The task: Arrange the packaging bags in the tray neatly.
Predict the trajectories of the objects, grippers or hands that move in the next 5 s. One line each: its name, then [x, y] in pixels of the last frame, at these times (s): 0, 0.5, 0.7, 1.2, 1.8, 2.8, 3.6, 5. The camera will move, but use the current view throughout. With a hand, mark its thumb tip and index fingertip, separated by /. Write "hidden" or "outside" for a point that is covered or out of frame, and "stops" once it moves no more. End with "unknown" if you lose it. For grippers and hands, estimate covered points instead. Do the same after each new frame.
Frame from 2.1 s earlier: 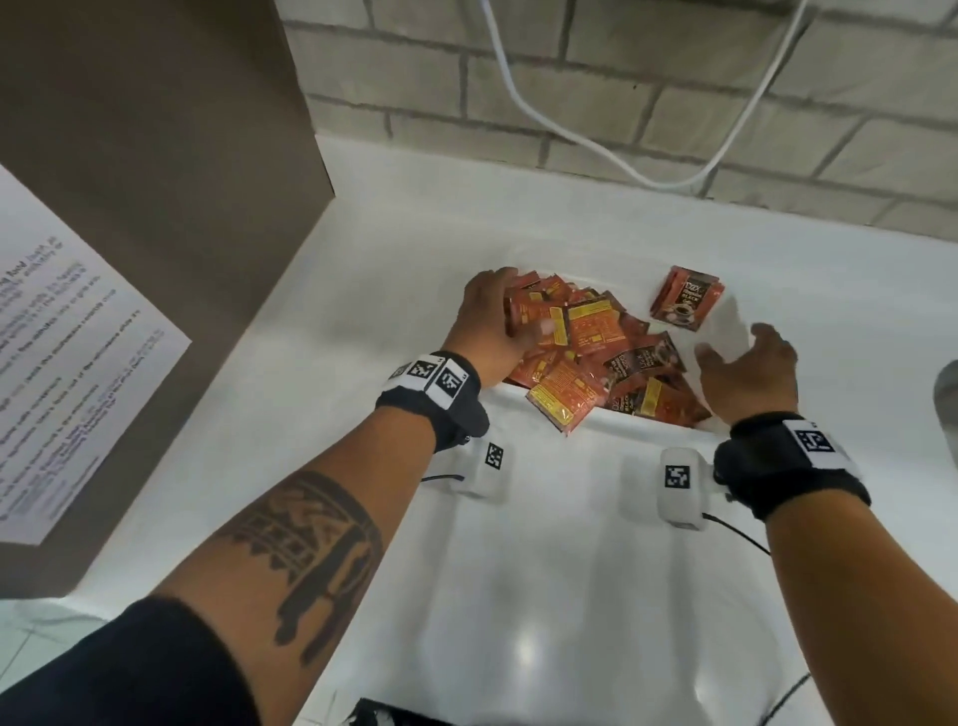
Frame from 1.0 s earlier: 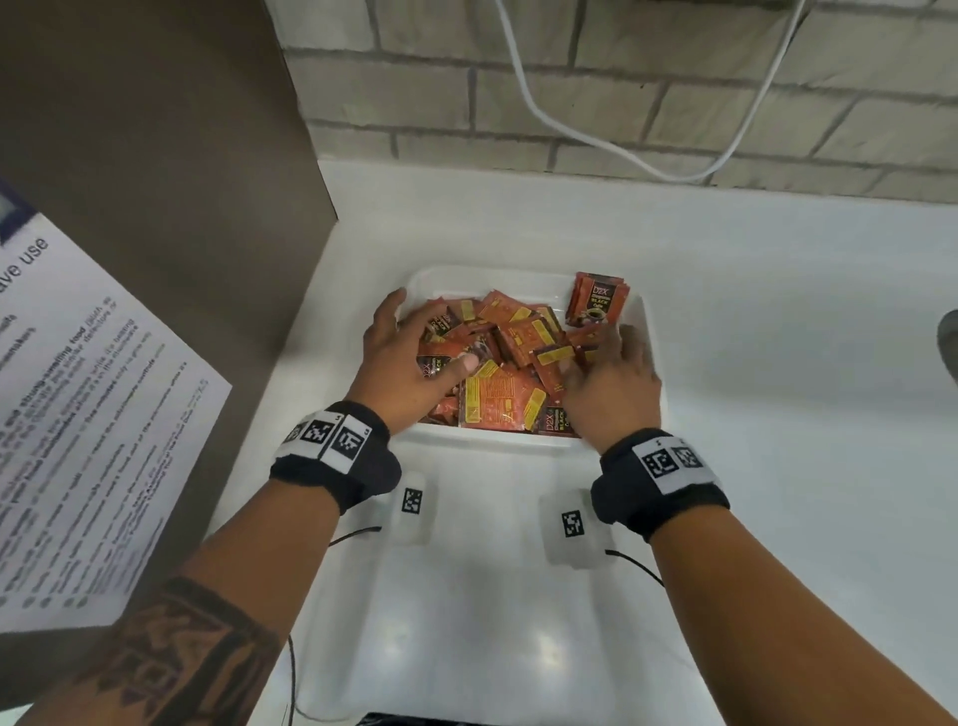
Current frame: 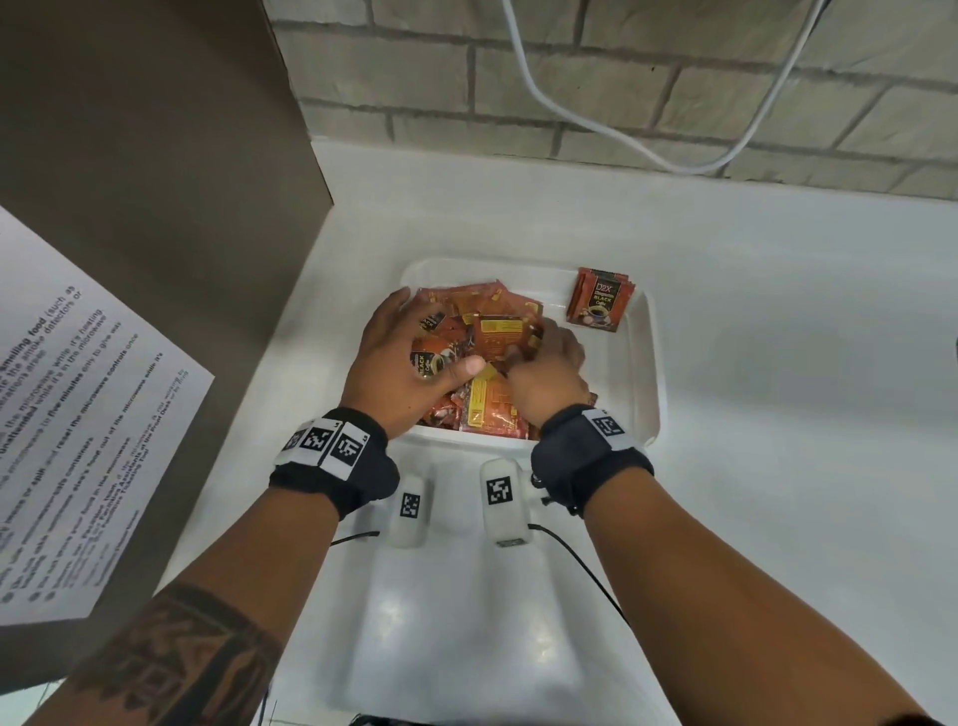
pile of orange coffee sachets: [479, 353] [463, 343] [462, 337] [454, 334] [484, 352] [471, 339] [480, 351] [484, 352]
small bunch of orange coffee sachets: hidden hidden hidden hidden hidden [572, 387] [565, 406] [559, 373]
left hand: [475, 360]/[441, 303] [453, 353]/[438, 308] [461, 352]/[453, 311] [481, 366]/[473, 307] [477, 366]/[468, 322] stops
right hand: [513, 349]/[539, 321] [467, 318]/[511, 304] [480, 310]/[495, 297] [471, 312]/[475, 303] [560, 381]/[586, 361] [478, 354]/[481, 327] [558, 398]/[569, 400] [538, 353]/[544, 360]

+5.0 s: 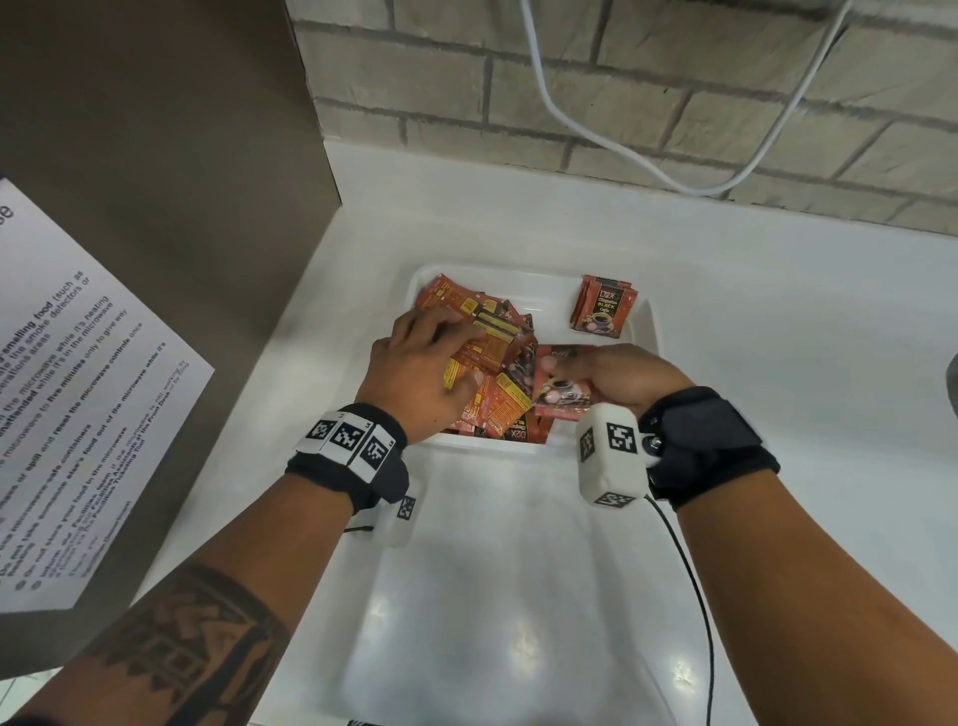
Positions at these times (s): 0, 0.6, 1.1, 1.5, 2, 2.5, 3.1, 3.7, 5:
pile of orange coffee sachets: [488, 359] [489, 358] [497, 362] [512, 366] [515, 366] [544, 401] stops
small bunch of orange coffee sachets: [561, 383] [556, 395] [573, 393] [570, 392] [550, 397] [564, 354] [557, 322] stops
left hand: [474, 378]/[475, 335] [473, 377]/[475, 334] [484, 380]/[479, 335] [493, 382]/[486, 341] [492, 357]/[483, 323] [542, 298]/[528, 274] [559, 343]/[538, 283] [549, 305]/[531, 278] [530, 295]/[551, 293]
right hand: [541, 363]/[546, 369] [523, 387]/[532, 372] [569, 387]/[572, 384] [571, 379]/[577, 367] [547, 381]/[543, 359] [578, 335]/[569, 327] [557, 298]/[558, 293] [567, 311]/[580, 294] [600, 314]/[590, 300]

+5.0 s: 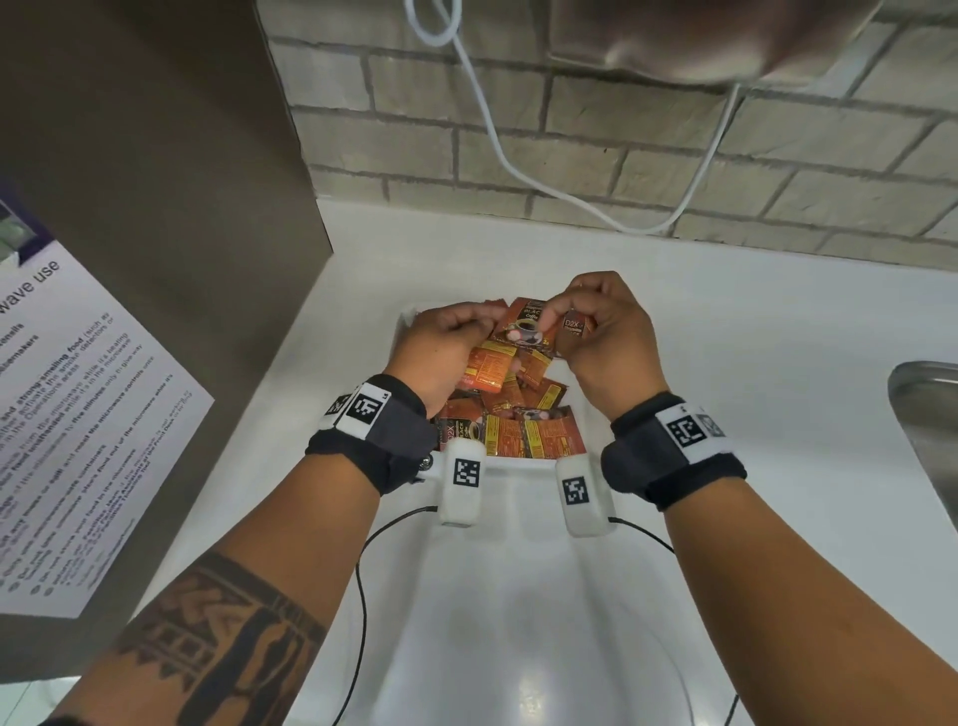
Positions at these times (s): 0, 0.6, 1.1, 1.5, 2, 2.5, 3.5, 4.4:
small bunch of orange coffee sachets: [509, 341] [531, 326] [530, 325] [546, 319] [547, 312] [519, 320] [549, 340] [548, 289]
left hand: [492, 323]/[510, 320] [525, 322]/[529, 306] [530, 332]/[509, 320] [528, 313]/[522, 307] [518, 308]/[515, 262] [502, 280]/[493, 280] [520, 320]/[537, 280] [549, 340]/[581, 218]
right hand: [553, 337]/[540, 324] [537, 319]/[540, 296] [535, 338]/[538, 311] [570, 335]/[557, 294] [536, 307]/[536, 292] [512, 331]/[526, 293] [520, 332]/[506, 314] [543, 290]/[537, 281]

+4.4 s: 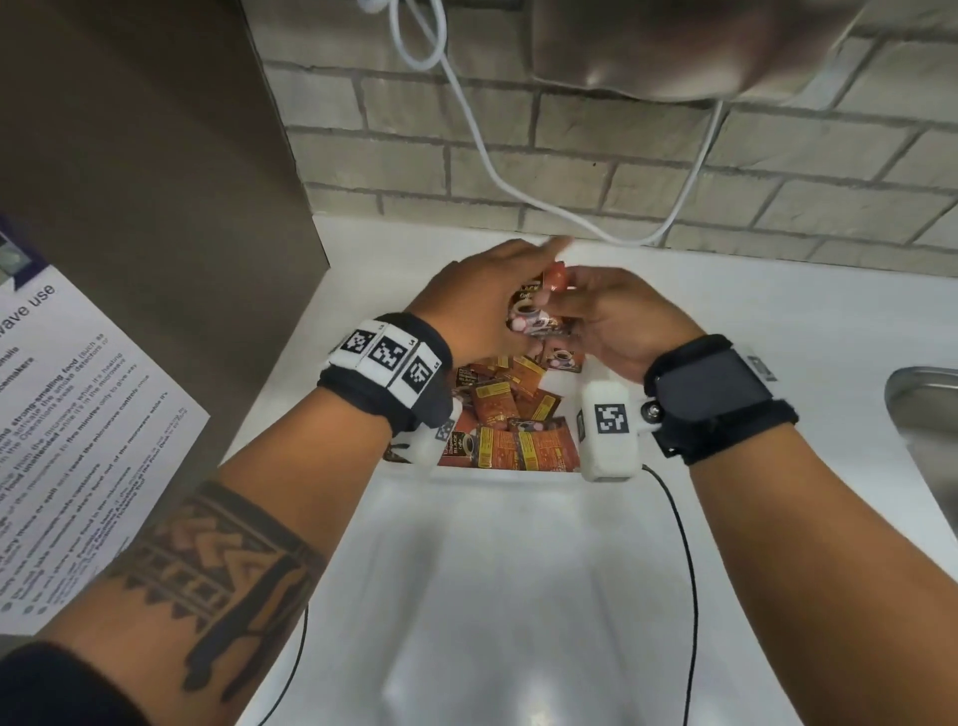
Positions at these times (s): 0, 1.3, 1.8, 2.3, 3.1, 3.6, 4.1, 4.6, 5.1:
small bunch of orange coffee sachets: [536, 302] [472, 317] [456, 316] [465, 325] [479, 320] [462, 314] [450, 307] [450, 304] [466, 307]
left hand: [538, 353]/[567, 233] [492, 317]/[502, 300] [472, 320]/[483, 302] [484, 335]/[495, 313] [504, 317]/[509, 302] [486, 305]/[492, 291] [475, 300]/[479, 286] [465, 285]/[477, 274] [465, 246]/[500, 286]
right hand: [531, 304]/[525, 295] [513, 402]/[520, 390] [535, 406]/[536, 382] [550, 363]/[555, 359] [571, 304]/[562, 295] [525, 346]/[541, 295] [553, 308]/[563, 306] [561, 312]/[567, 293] [533, 286]/[536, 280]

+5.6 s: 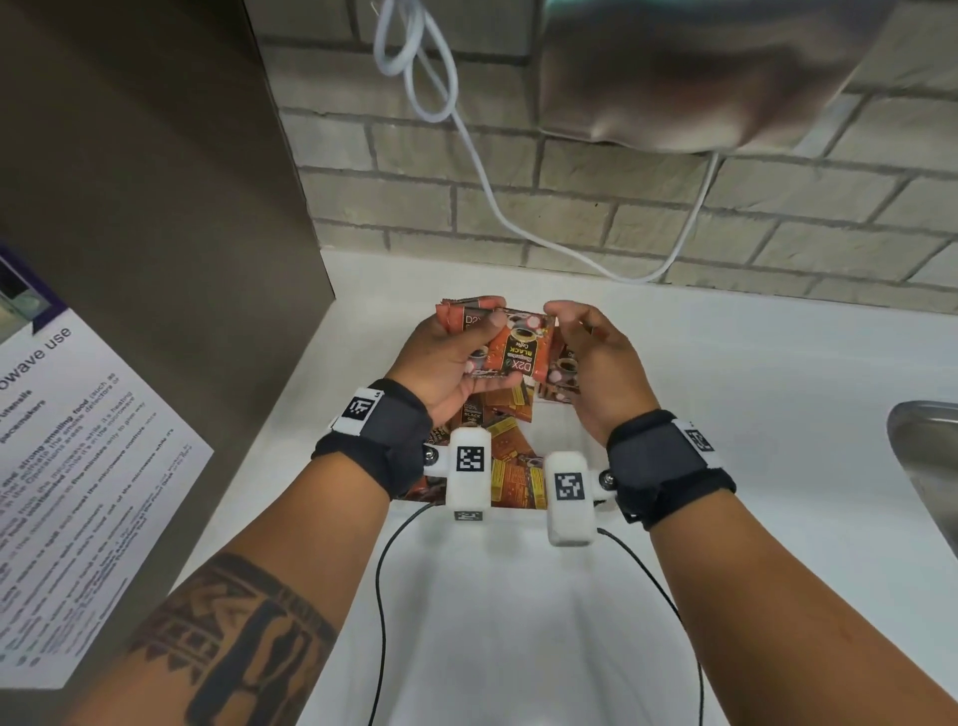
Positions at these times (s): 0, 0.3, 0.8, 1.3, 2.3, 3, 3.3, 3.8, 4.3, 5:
small bunch of orange coffee sachets: [476, 332] [486, 344] [486, 335] [516, 367] [520, 387] [534, 355] [514, 361] [566, 433] [565, 426] [559, 422]
orange coffee sachet: hidden hidden hidden hidden hidden [557, 341] [575, 347] [567, 372] stops
left hand: [501, 319]/[508, 309] [527, 352]/[527, 336] [526, 327]/[519, 325] [535, 345]/[551, 356] [549, 388]/[566, 370] [566, 344]/[572, 353] [542, 348]/[542, 365] [601, 421]/[588, 438] [594, 409]/[583, 418] [588, 406]/[577, 415]
right hand: [558, 316]/[541, 317] [541, 326]/[546, 317] [498, 375]/[511, 365] [529, 302]/[523, 318] [511, 425]/[492, 357] [562, 357]/[561, 317] [588, 341]/[586, 329] [594, 368]/[578, 375] [585, 371]/[575, 356] [591, 363]/[586, 337]

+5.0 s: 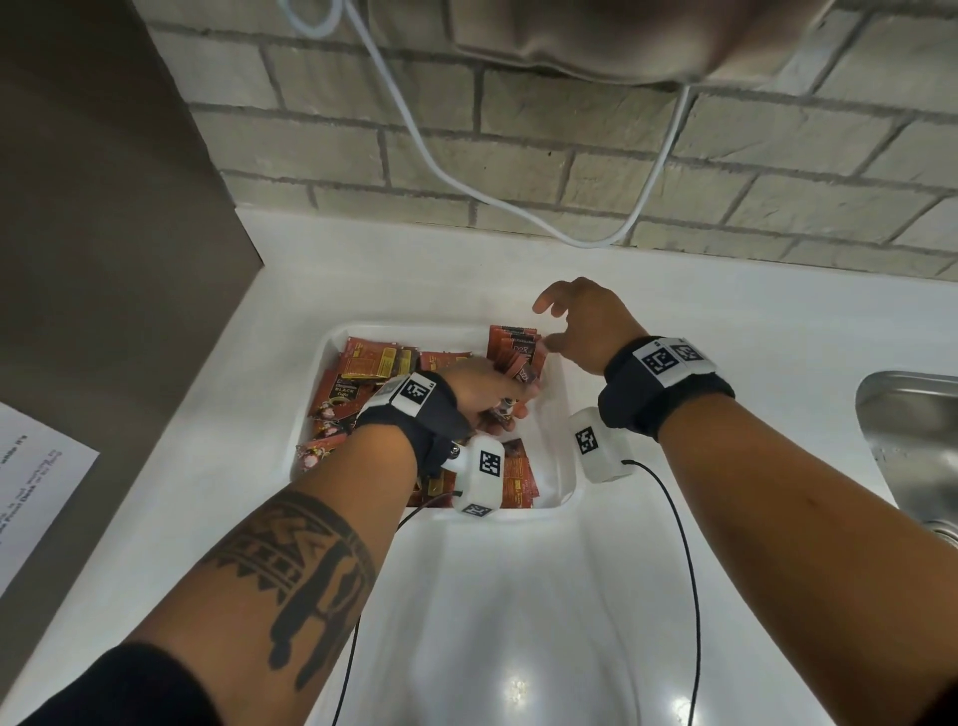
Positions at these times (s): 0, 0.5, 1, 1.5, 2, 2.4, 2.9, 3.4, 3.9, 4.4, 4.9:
small bunch of orange coffee sachets: [506, 406] [501, 367] [462, 363] [505, 403] [503, 400] [500, 402] [495, 355] [470, 381] [480, 412] [506, 415] [502, 417]
left hand: [537, 388]/[527, 396] [543, 383]/[535, 372] [493, 360]/[483, 379] [538, 389]/[520, 406] [534, 381]/[521, 395] [531, 382]/[522, 393] [528, 358]/[530, 357] [481, 359]/[495, 356] [498, 394]/[498, 400] [527, 395]/[525, 411] [525, 392]/[523, 413]
right hand: [542, 340]/[538, 310] [528, 362]/[538, 349] [552, 337]/[546, 340] [544, 347]/[538, 352] [539, 350]/[537, 340] [540, 350]/[538, 337] [523, 336]/[529, 330] [554, 337]/[544, 346] [545, 341]/[533, 352] [542, 347]/[534, 351] [542, 357]/[534, 344]

